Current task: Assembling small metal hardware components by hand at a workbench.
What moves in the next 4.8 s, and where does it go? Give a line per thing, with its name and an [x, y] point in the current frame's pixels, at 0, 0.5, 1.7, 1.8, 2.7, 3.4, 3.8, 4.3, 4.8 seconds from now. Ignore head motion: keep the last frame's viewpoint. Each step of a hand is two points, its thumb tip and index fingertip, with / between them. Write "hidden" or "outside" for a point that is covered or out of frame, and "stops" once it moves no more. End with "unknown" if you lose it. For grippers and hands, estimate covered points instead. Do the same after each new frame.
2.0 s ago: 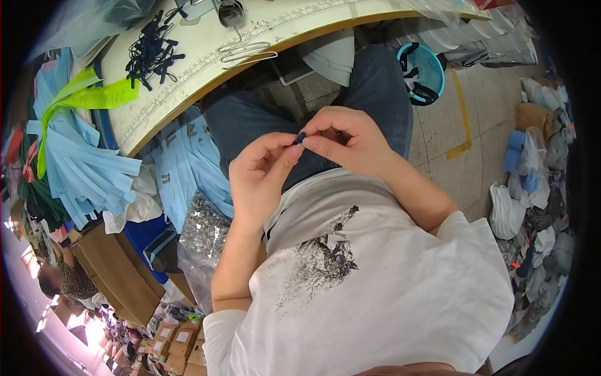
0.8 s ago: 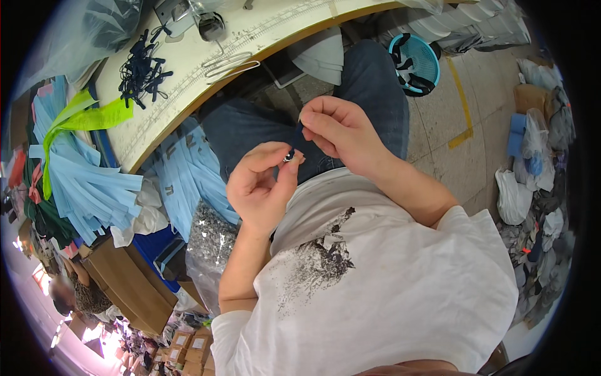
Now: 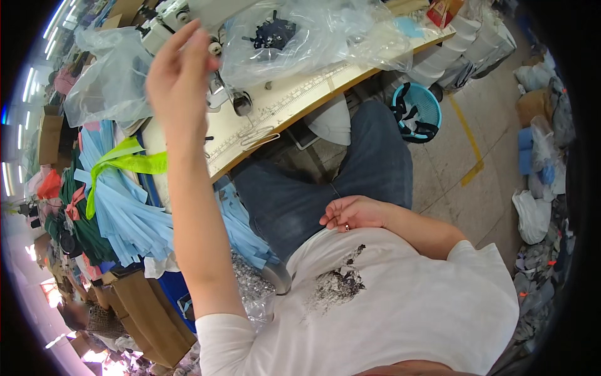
small silver zipper slider: [347, 227] hidden hidden [324, 190] [312, 195] [307, 198] stops
left hand: [207, 39]/[201, 29] [204, 158]/[197, 149] [294, 209]/[294, 198] [296, 209]/[297, 200] [299, 208]/[297, 206] [303, 211]/[301, 209] [303, 211]/[301, 209] [303, 207]/[298, 200] [305, 205]/[303, 203]
right hand: [341, 223]/[333, 216] [338, 222]/[329, 212] [333, 189]/[324, 193] [329, 184]/[321, 190] [319, 190]/[307, 188] [314, 195]/[308, 185] [314, 197]/[307, 187] [312, 193]/[309, 186] [314, 200]/[309, 194]

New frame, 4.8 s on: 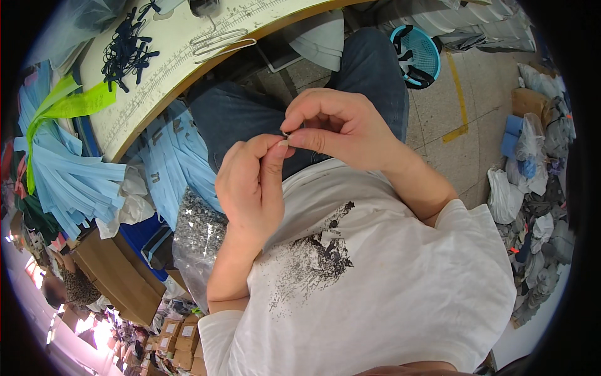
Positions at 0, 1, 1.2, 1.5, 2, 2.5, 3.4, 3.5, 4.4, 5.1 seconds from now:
navy corded zipper pull: [285, 136] [282, 140] [282, 134] [284, 138] [294, 138] [299, 162] [290, 135] [288, 134] [290, 124] hidden
small silver zipper slider: [286, 135] [284, 139] [286, 129] [287, 132] hidden hidden hidden hidden [280, 148] hidden
left hand: [283, 146]/[281, 142] [271, 142]/[271, 138] [276, 142]/[273, 130] [279, 145]/[267, 134] [292, 146]/[284, 139] [299, 165]/[298, 150] [284, 151]/[282, 138] [284, 150]/[281, 134] [286, 157]/[281, 143] [220, 129]/[206, 107]
right hand: [298, 140]/[291, 130] [295, 151]/[288, 134] [298, 143]/[293, 125] [297, 134]/[294, 125] [301, 128]/[299, 126] [305, 122]/[302, 109] [303, 139]/[302, 122] [301, 135]/[300, 121] [303, 96]/[292, 108] unknown

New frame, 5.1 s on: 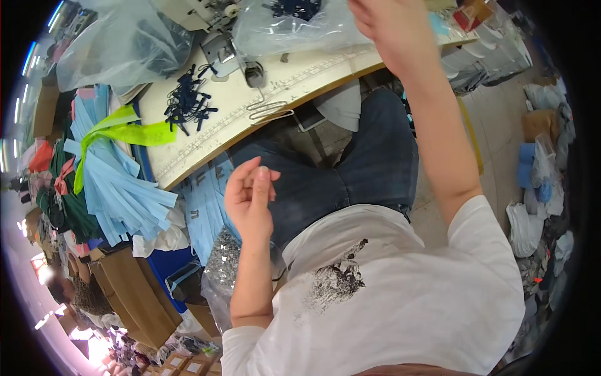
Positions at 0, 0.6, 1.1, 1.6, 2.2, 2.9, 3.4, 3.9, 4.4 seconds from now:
navy corded zipper pull: hidden hidden [144, 97] [277, 191] [310, 185] [313, 187] [307, 203] [313, 190] [314, 184]
left hand: [265, 174]/[255, 156] [198, 118]/[192, 110] [153, 108]/[142, 104] [287, 186]/[285, 182] [306, 189]/[287, 192] [318, 194]/[300, 198] [314, 191]/[307, 192] [310, 195]/[308, 179] [315, 194]/[308, 184]
right hand: outside [328, 185]/[320, 186] [328, 183]/[320, 183] [330, 186]/[326, 177] [326, 194]/[324, 178] [325, 187]/[318, 179] [327, 171]/[322, 174] [327, 185]/[322, 171] [326, 185]/[325, 177]

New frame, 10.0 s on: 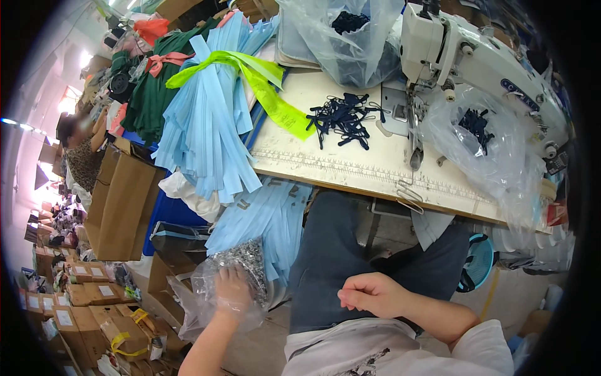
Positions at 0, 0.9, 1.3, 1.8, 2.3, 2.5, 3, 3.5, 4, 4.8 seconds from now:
handful of silver zipper sliders: hidden [216, 281] [209, 286] [201, 296] hidden hidden hidden [410, 270] [395, 261] [385, 292]
left hand: [248, 285]/[234, 263] [215, 278]/[219, 271] [206, 272]/[212, 280] [204, 284]/[212, 282] [171, 295]/[175, 294] [157, 298]/[163, 300] [411, 270]/[411, 267] [427, 275]/[421, 275] [407, 291]/[422, 290] [304, 163]/[297, 165]
right hand: [343, 296]/[344, 306] [368, 267]/[366, 280] [352, 268]/[349, 280] [338, 275]/[336, 288] [347, 273]/[342, 285] [347, 275]/[342, 287] [402, 244]/[381, 242] [420, 240]/[410, 246] [407, 243]/[397, 253] [383, 268]/[372, 262]

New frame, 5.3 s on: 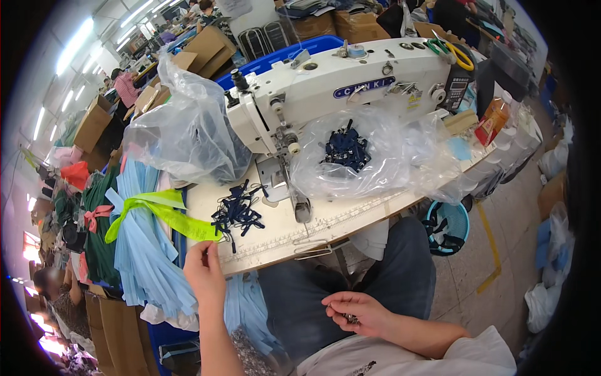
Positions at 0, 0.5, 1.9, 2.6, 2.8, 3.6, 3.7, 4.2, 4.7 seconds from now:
handful of silver zipper sliders: [350, 318] [360, 310] [359, 308] [357, 304] [356, 304] hidden hidden hidden [358, 302]
navy corded zipper pull: [220, 241] hidden [329, 310] [328, 308] [329, 307] [334, 306] [334, 304] [335, 311] [333, 307]
small silver zipper slider: hidden [337, 303] [335, 308] [332, 308] [331, 307] [331, 309] [331, 309] [331, 316] hidden
left hand: [213, 247]/[211, 244] [303, 303]/[306, 300] [325, 315]/[324, 312] [324, 314]/[323, 311] [324, 315]/[324, 311] [333, 313]/[331, 304] [331, 313]/[329, 305] [335, 322]/[333, 308] [333, 316]/[331, 307]
right hand: [336, 304]/[325, 303] [345, 302]/[333, 300] [342, 304]/[332, 307] [341, 304]/[332, 305] [339, 304]/[331, 306] [340, 299]/[333, 305] [341, 296]/[335, 303] [344, 294]/[338, 301] [339, 304]/[336, 303]

